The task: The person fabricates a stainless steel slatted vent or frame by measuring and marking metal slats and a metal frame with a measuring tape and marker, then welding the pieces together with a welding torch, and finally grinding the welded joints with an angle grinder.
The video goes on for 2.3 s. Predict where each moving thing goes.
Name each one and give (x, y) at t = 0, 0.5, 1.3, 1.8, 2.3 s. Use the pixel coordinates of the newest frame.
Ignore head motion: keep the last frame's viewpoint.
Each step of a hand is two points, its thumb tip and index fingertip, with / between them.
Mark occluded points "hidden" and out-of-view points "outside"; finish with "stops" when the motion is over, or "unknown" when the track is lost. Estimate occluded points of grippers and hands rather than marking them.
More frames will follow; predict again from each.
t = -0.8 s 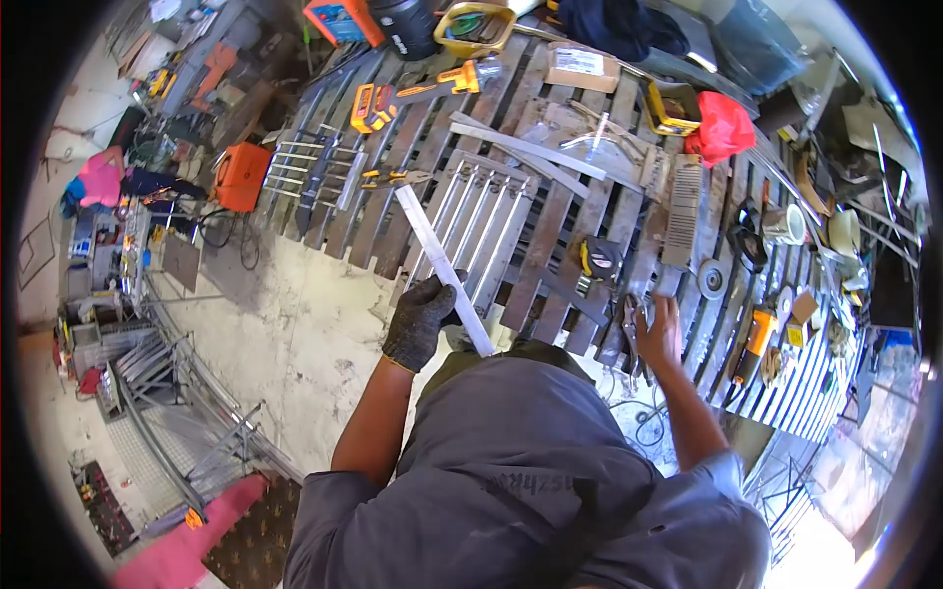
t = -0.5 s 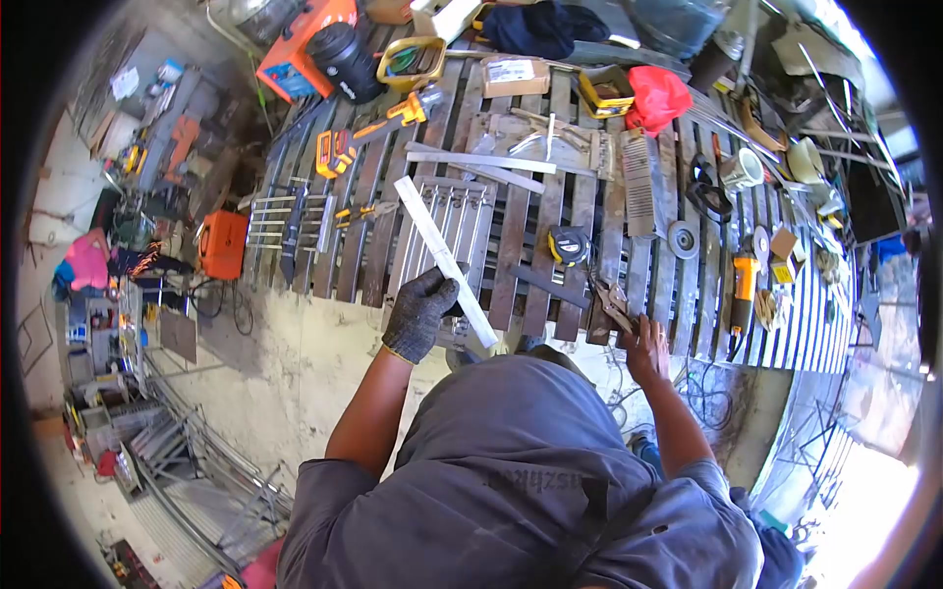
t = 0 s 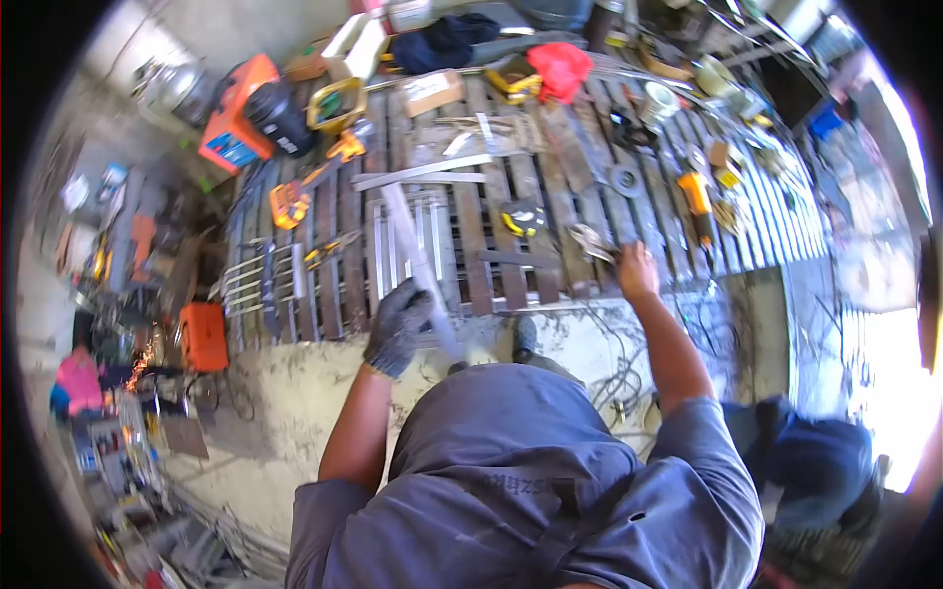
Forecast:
flat stainless steel slat: (420, 271) (518, 315) (616, 207) (754, 299) (687, 307)
orange and black angle grinder: (697, 203) (697, 203) (704, 205) (755, 256) (723, 338)
left hand: (429, 294)/(438, 292) (501, 345)/(487, 333) (604, 218)/(599, 192) (732, 308)/(745, 266) (663, 341)/(662, 317)
right hand: (620, 258)/(625, 253) (674, 263)/(695, 248) (697, 213)/(694, 209) (761, 248)/(746, 240) (725, 322)/(720, 322)

